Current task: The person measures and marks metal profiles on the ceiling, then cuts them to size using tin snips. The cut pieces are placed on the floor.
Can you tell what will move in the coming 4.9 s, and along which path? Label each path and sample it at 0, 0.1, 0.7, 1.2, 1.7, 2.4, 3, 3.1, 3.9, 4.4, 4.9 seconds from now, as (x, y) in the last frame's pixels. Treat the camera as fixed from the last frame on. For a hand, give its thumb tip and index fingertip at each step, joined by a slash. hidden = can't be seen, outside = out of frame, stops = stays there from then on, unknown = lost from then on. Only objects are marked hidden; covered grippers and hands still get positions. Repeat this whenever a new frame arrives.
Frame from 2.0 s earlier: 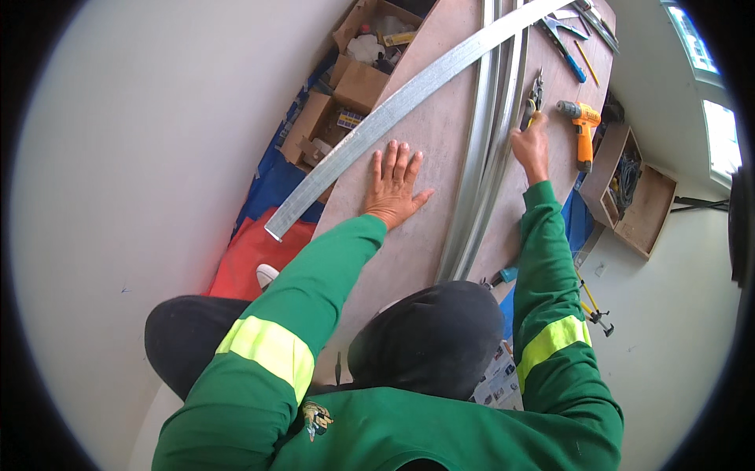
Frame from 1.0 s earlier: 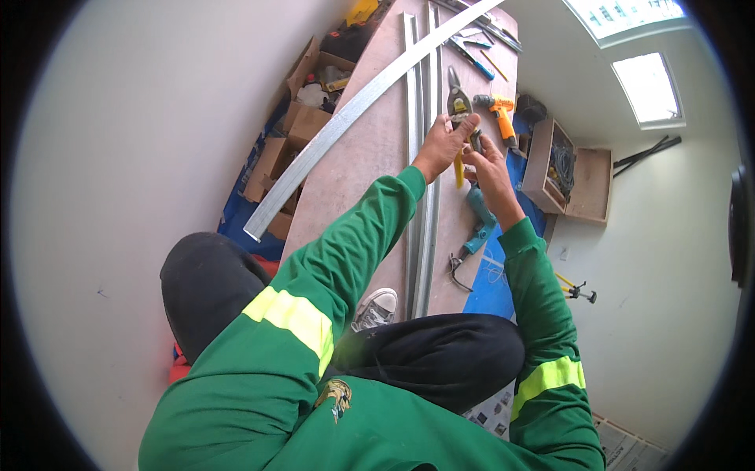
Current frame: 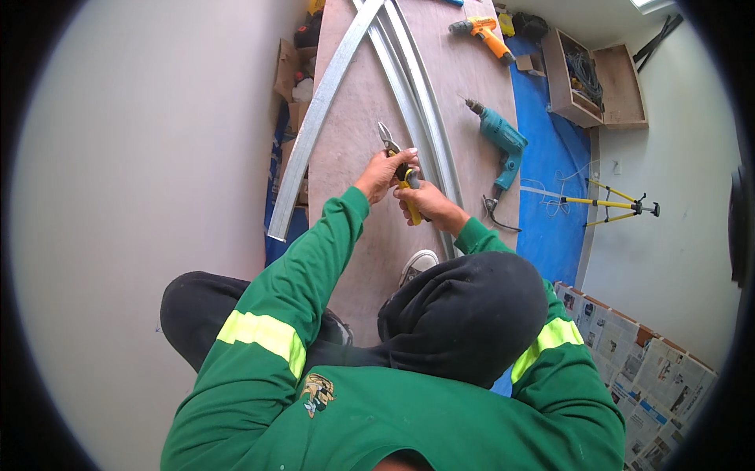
yellow-handled tin snips: (400, 166) (400, 169) (403, 174) (388, 193) stops
long galvanized metal profile: (330, 80) (330, 80) (330, 80) (354, 37) (344, 23) (348, 40) stops
steel try square: outside outside outside outside outside outside outside outside outside (420, 4) (421, 54)
left hand: (412, 150)/(409, 154) (412, 153)/(409, 157) (397, 165)/(383, 169) (331, 133)/(298, 108) (293, 127)/(283, 107) (366, 82)/(365, 69) (377, 80)/(372, 69) stops
right hand: (395, 192)/(400, 200) (395, 194)/(401, 201) (397, 201)/(408, 201) (378, 235)/(410, 187) (381, 226)/(409, 184) (439, 37)/(449, 30) outside outside outside outside (433, 82)/(428, 71)

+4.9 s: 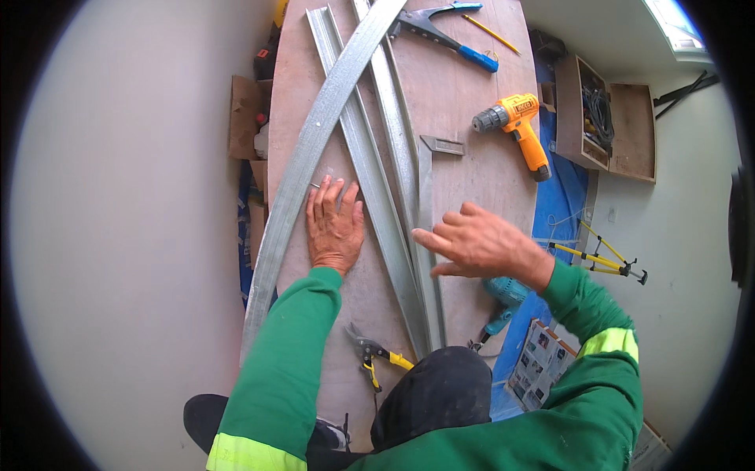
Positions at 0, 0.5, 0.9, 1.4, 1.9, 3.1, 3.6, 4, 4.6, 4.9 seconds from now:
long galvanized metal profile: (319, 127) (319, 127) (319, 127) (319, 127) (284, 199) (296, 236) (300, 225) (303, 215) (304, 207) (303, 206)
steel try square: (426, 171) (433, 171) (433, 171) (467, 185) (523, 257) (282, 277) (273, 282) stops
yellow pencil: (491, 33) (489, 29) (498, 35) (479, 146) (596, 224) (311, 266) (303, 263) (302, 259) stops
left hand: (359, 205)/(353, 183) (362, 205)/(357, 184) (362, 200)/(355, 181) (361, 189)/(354, 166) (244, 248)/(242, 236) (289, 308)/(251, 275) (304, 301)/(283, 280) stops
right hand: (438, 244)/(434, 222) (494, 42)/(500, 36) (495, 55)/(502, 46) (506, 153)/(505, 135) (536, 233)/(541, 200) (305, 285)/(316, 279) (295, 278)/(304, 277) (294, 273)/(302, 272) stops

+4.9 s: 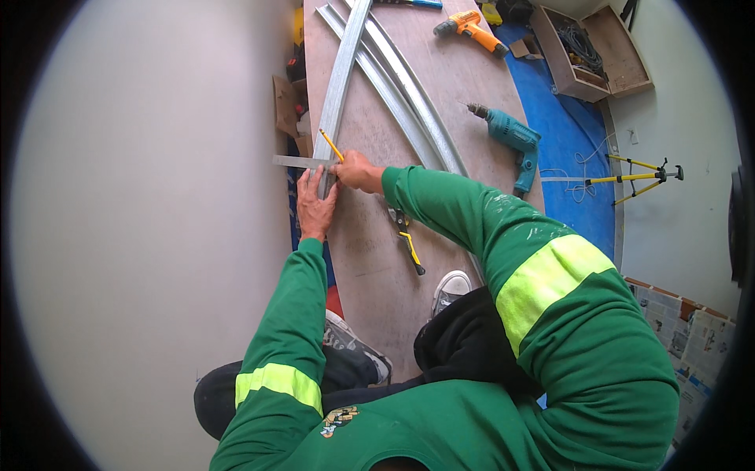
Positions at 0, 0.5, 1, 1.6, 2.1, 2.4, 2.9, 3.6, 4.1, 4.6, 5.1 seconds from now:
yellow-handled tin snips: (401, 224) (401, 224) (401, 224) (401, 224) (401, 224) (401, 224) (401, 224) (401, 224) (413, 206) (346, 204) (338, 219)
long galvanized metal profile: (333, 104) (334, 101) (337, 97) (335, 104) (334, 106) (333, 108) (332, 118) (256, 138) (284, 126) (296, 136) (306, 141)
steel try square: (313, 162) (312, 162) (313, 163) (311, 163) (310, 168) (311, 165) (400, 84) (464, 150) stops
yellow pencil: (334, 147) (329, 135) (330, 124) (337, 154) (366, 142) (333, 168) (423, 82) (488, 174) stops
left hand: (340, 184)/(320, 166) (342, 184)/(322, 166) (344, 185)/(323, 165) (343, 184)/(323, 166) (332, 186)/(321, 176) (330, 189)/(323, 180) (334, 191)/(304, 176) (256, 189)/(236, 171) (267, 183)/(256, 182) (274, 204)/(279, 207) (286, 217)/(285, 229)
right hand: (329, 169)/(337, 171) (338, 144)/(343, 139) (320, 130)/(320, 130) (333, 159)/(326, 157) (341, 140)/(362, 150) (326, 179)/(343, 180) (414, 100)/(417, 107) (445, 199)/(470, 167) (417, 237)/(414, 219) (372, 229)/(356, 211) (372, 241)/(346, 218)

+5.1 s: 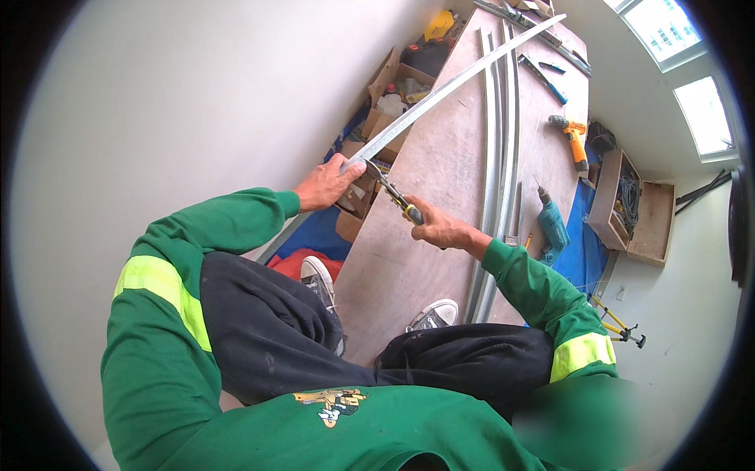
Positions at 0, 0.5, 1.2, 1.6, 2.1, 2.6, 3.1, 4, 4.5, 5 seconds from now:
left hand: (363, 164)/(343, 173) (368, 165)/(346, 175) (353, 179)/(345, 166) (355, 175)/(349, 166) (357, 178)/(355, 171) (351, 171)/(348, 161) (359, 184)/(357, 170) (369, 191)/(364, 164) (372, 195)/(368, 169) (369, 195)/(370, 167)
right hand: (417, 234)/(403, 202) (415, 232)/(404, 205) (408, 227)/(405, 214) (407, 224)/(414, 224) (408, 223)/(421, 223) (418, 238)/(423, 231) (413, 230)/(416, 228) (413, 238)/(405, 221) (417, 235)/(409, 214) (405, 238)/(398, 215)

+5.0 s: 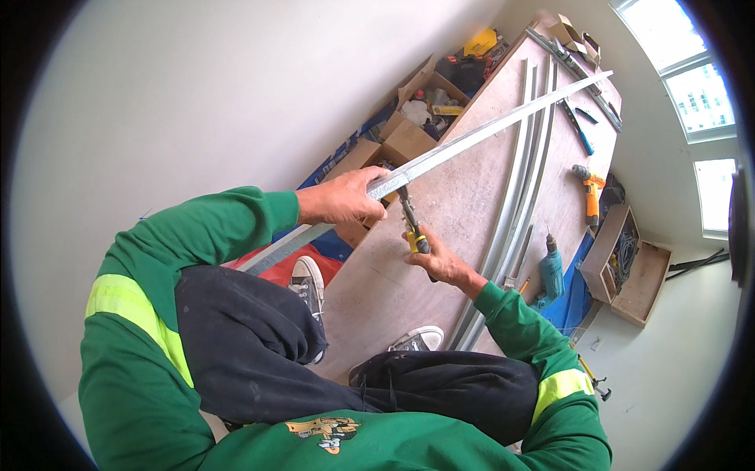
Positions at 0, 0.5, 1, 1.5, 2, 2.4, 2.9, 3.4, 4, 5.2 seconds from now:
yellow-handled tin snips: (412, 224) (414, 219) (412, 218) (415, 224) (419, 224) (417, 225) (393, 255) (391, 274) (395, 268) (401, 270)
long galvanized metal profile: (446, 151) (447, 150) (442, 141) (450, 152) (454, 153) (448, 153) (419, 185) (408, 195) (411, 197) (416, 202)
left hand: (385, 214)/(391, 182) (385, 214)/(393, 179) (372, 206)/(383, 186) (379, 211)/(381, 171) (385, 216)/(394, 183) (381, 219)/(392, 190) (348, 254)/(362, 222) (340, 271)/(359, 242) (346, 265)/(363, 232) (350, 272)/(368, 237)
right hand: (408, 260)/(405, 234) (416, 256)/(411, 232) (418, 258)/(417, 245) (418, 255)/(419, 235) (419, 258)/(421, 235) (420, 261)/(419, 243) (398, 290)/(404, 263) (397, 311)/(401, 288) (402, 302)/(411, 286) (403, 306)/(414, 265)

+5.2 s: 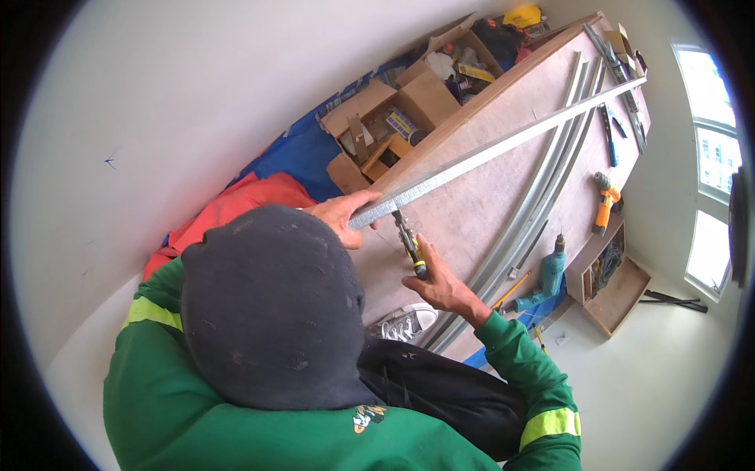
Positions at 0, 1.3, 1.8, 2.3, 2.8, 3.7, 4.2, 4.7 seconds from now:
yellow-handled tin snips: (409, 241) (409, 241) (406, 235) (418, 247) (462, 228) stops
long galvanized metal profile: (448, 173) (444, 175) (441, 166) (431, 152) (455, 137) (492, 89) (551, 115) (589, 148)
left hand: (358, 242)/(382, 201) (358, 238)/(380, 196) (354, 230)/(379, 196) (348, 205)/(369, 181) (347, 198)/(366, 148) (143, 174)/(175, 136) (552, 128)/(540, 68) (560, 120)/(549, 90)
right hand: (406, 282)/(422, 236) (408, 279)/(412, 248) (410, 276)/(415, 265) (422, 286)/(423, 277) (452, 224)/(499, 204) (479, 84)/(463, 79) (508, 119)/(476, 101) (529, 139)/(505, 116)

